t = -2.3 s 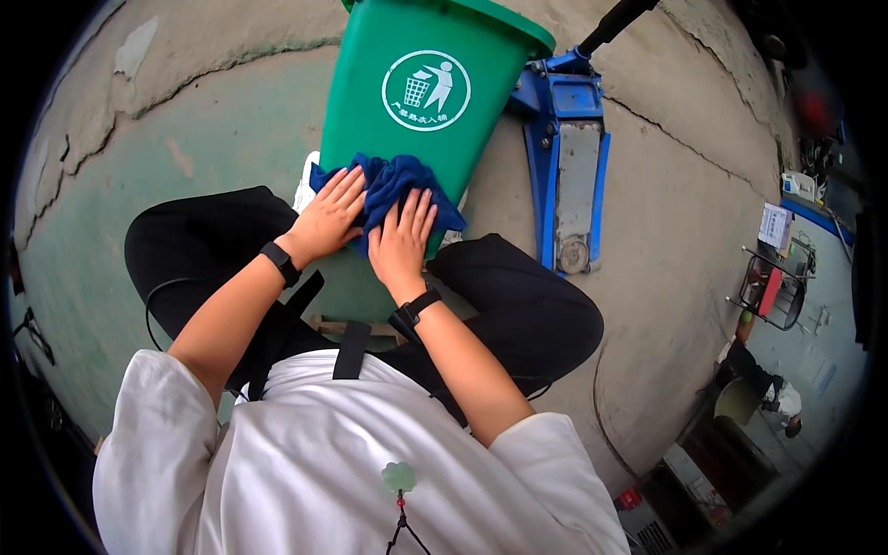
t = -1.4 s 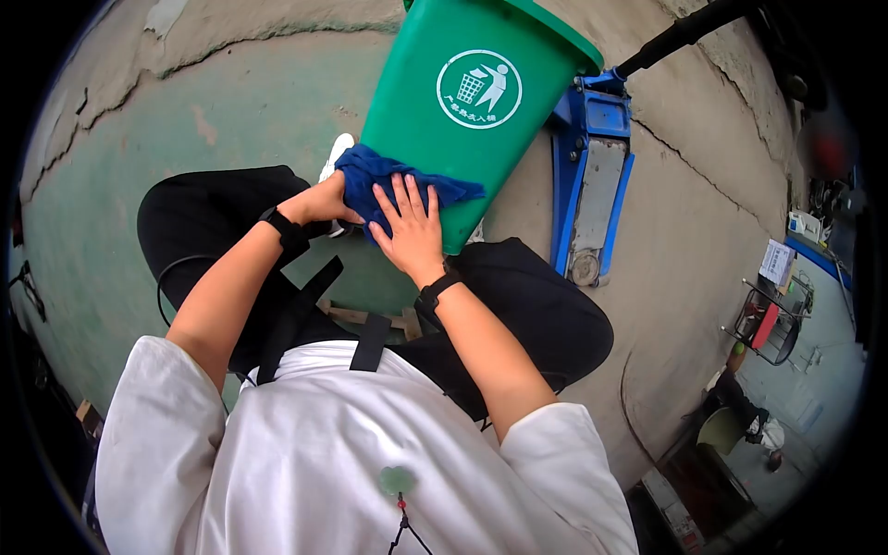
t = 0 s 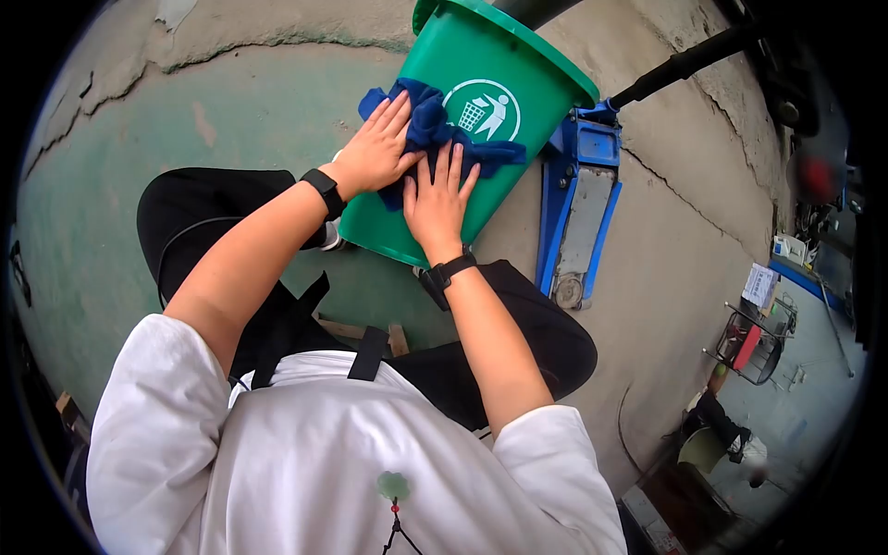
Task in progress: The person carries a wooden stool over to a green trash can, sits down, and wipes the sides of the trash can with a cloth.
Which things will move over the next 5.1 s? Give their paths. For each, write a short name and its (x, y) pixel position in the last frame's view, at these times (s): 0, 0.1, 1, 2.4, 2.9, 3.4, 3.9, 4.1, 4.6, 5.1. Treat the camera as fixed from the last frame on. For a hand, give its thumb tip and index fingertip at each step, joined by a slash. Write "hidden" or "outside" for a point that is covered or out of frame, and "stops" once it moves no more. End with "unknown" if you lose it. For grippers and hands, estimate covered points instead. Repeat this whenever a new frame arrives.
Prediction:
blue cloth: (427, 136) (414, 164) (438, 140) (457, 149) (431, 171) (452, 107) (466, 114) (462, 114) (452, 62) (497, 76)
left hand: (417, 153)/(417, 107) (408, 184)/(406, 136) (417, 139)/(414, 91) (444, 151)/(458, 106) (417, 151)/(426, 107) (455, 113)/(473, 78) (486, 76)/(506, 48) (468, 116)/(486, 85) (463, 16)/outside (528, 79)/(544, 44)
right hand: (410, 180)/(422, 155) (400, 217)/(411, 186) (429, 197)/(443, 164) (511, 154)/(533, 144) (461, 174)/(471, 128) (481, 115)/(483, 82) (513, 77)/(525, 54) (497, 109)/(518, 91) (492, 25)/(501, 3) (560, 81)/(573, 61)

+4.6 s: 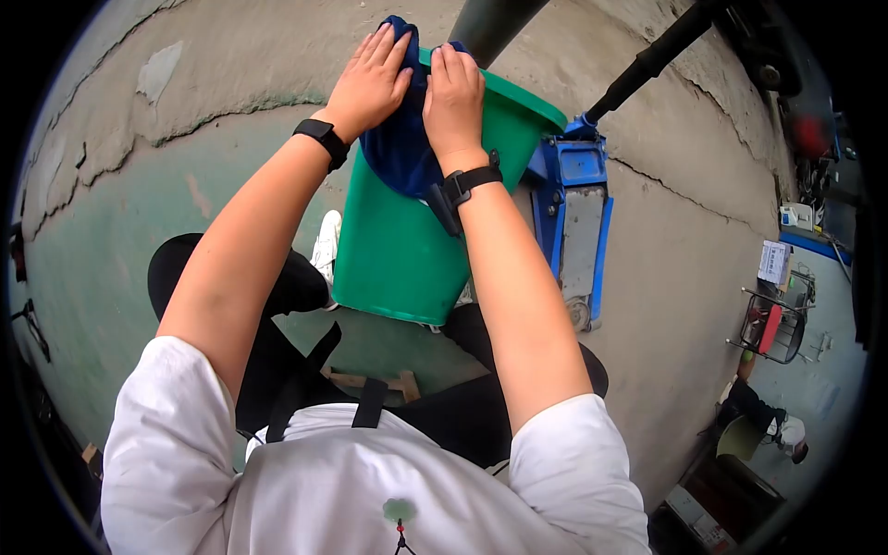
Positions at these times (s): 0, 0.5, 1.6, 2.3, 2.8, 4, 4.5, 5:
blue cloth: (405, 122) (453, 126) (493, 125) (471, 154) (418, 155) (376, 253) (372, 213) (367, 274)
left hand: (407, 70)/(404, 31) (484, 123)/(493, 81) (474, 99)/(482, 59) (445, 149)/(461, 115) (374, 140)/(381, 88) (348, 260)/(354, 213) (345, 213)/(353, 164) (335, 283)/(347, 256)
right hand: (436, 74)/(440, 48) (519, 116)/(529, 91) (562, 135)/(573, 121) (510, 153)/(518, 128) (449, 133)/(456, 105) (384, 281)/(375, 245) (366, 180)/(367, 135) (376, 280)/(374, 248)

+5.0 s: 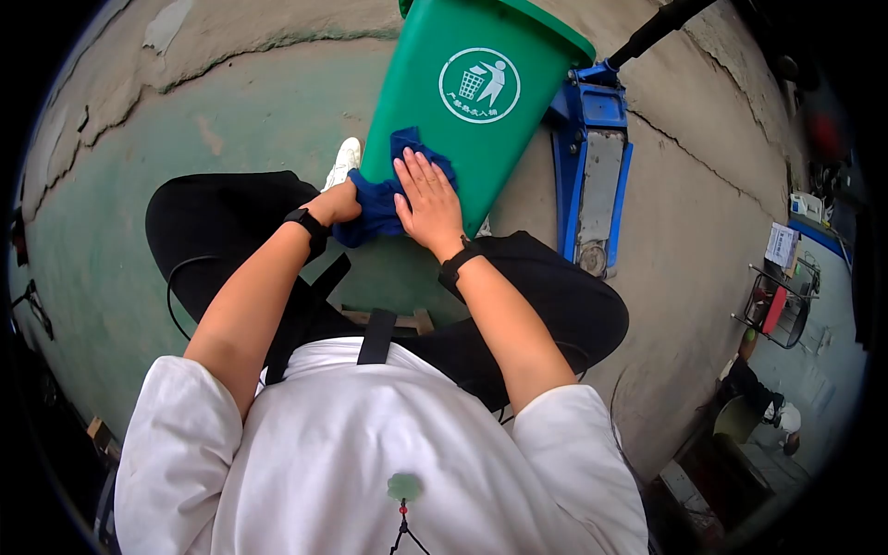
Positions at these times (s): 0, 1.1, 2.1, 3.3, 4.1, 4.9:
blue cloth: (390, 191) (403, 189) (423, 203) (416, 194) (418, 188) (405, 192)
green trash can: (462, 114) (462, 114) (444, 106) (458, 107) (468, 106) (421, 101)
left hand: (353, 204)/(367, 178) (365, 161)/(372, 130) (391, 203)/(405, 164) (352, 183)/(353, 160) (369, 165)/(373, 161) (352, 173)/(359, 155)
right hand: (401, 194)/(401, 158) (429, 115)/(442, 99) outside (523, 7)/(581, 8) (456, 170)/(516, 152) (460, 175)/(494, 139)

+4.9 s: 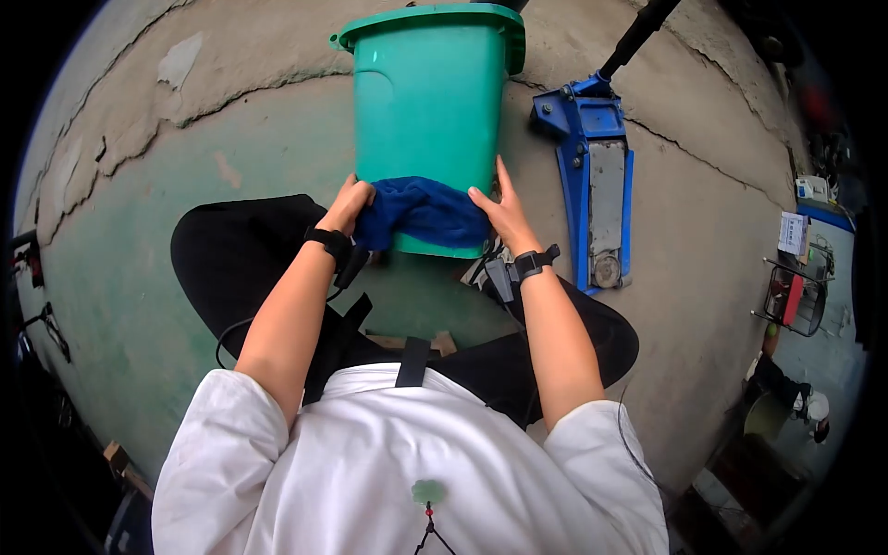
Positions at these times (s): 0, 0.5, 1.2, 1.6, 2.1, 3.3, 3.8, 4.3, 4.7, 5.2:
blue cloth: (420, 214) (433, 219) (450, 145) (453, 105) (445, 101) (436, 161) (453, 85) (426, 184) (445, 152) (441, 189)
green trash can: (429, 128) (454, 135) stops
left hand: (370, 198)/(375, 181) (391, 201)/(386, 173) (404, 137)/(398, 104) (438, 87)/(421, 55) (438, 124)/(435, 90) (423, 203)/(420, 169) (442, 102)/(429, 68) (418, 224)/(424, 186) (437, 178)/(426, 146) (439, 215)/(422, 176)
right hand: (470, 193)/(499, 158) (488, 204)/(509, 184) (515, 144)/(541, 127) (473, 93)/(504, 74) (459, 124)/(460, 95) (445, 189)/(458, 168) (470, 103)/(485, 79) (433, 219)/(443, 197) (460, 163)/(476, 142) (452, 213)/(478, 189)

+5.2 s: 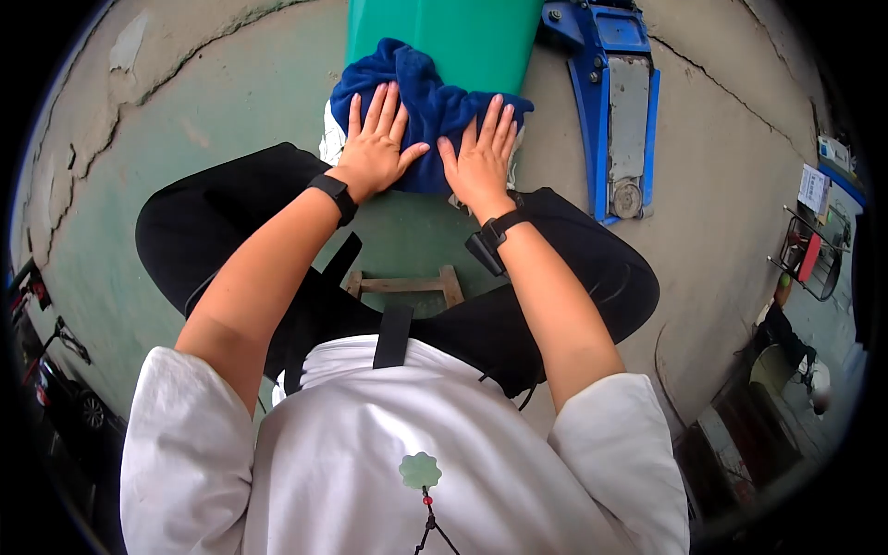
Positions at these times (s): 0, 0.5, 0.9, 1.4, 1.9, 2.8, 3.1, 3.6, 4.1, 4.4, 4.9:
blue cloth: (425, 114) (433, 90) (424, 119) (438, 22) (394, 59) (391, 54) (406, 7) outside outside outside (382, 23)
left hand: (425, 146)/(400, 100) (418, 132)/(401, 82) (409, 169)/(393, 126) (436, 31)/outside (381, 88)/(359, 49) (384, 88)/(343, 60) (386, 20)/outside outside outside outside (374, 36)/(347, 13)
right hand: (441, 141)/(473, 110) (467, 119)/(502, 88) (441, 133)/(477, 92) outside (394, 92)/(399, 47) (416, 56)/(430, 15) outside outside outside outside (365, 2)/outside

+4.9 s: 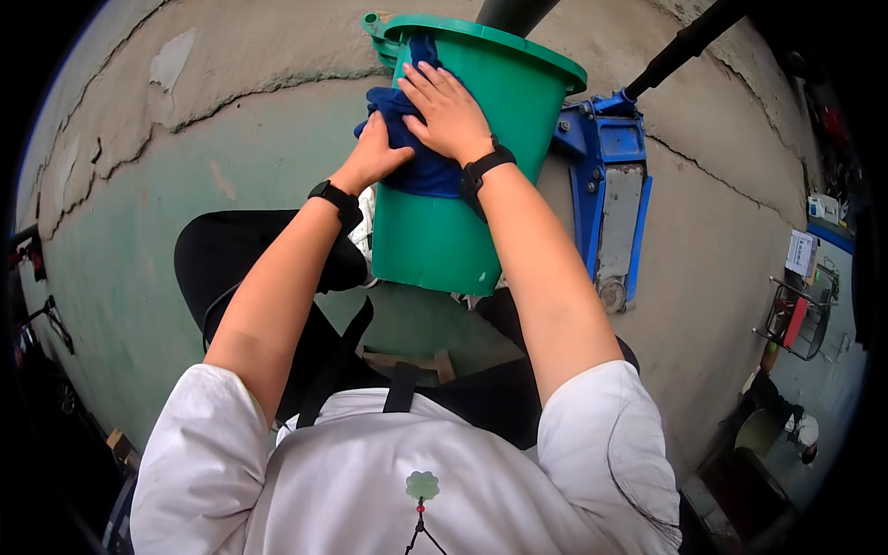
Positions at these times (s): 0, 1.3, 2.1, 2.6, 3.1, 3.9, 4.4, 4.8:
blue cloth: (416, 139) (400, 248) (405, 230) (418, 170) (404, 192) (408, 251) (389, 245) (452, 275)
green trash can: (461, 155) (461, 155) (461, 155) (461, 155) (461, 155) (451, 157) (455, 148) (451, 138)
left hand: (408, 149)/(386, 117) (384, 277)/(366, 240) (410, 256)/(375, 219) (422, 142)/(377, 111) (395, 210)/(374, 190) (378, 261)/(386, 246) (392, 295)/(415, 263) (420, 290)/(425, 276)
right hand: (406, 117)/(401, 78) (413, 281)/(421, 243) (431, 261)/(437, 224) (429, 133)/(423, 92) (424, 224)/(422, 182) (366, 67)/(376, 39) (360, 30)/(378, 18) outside

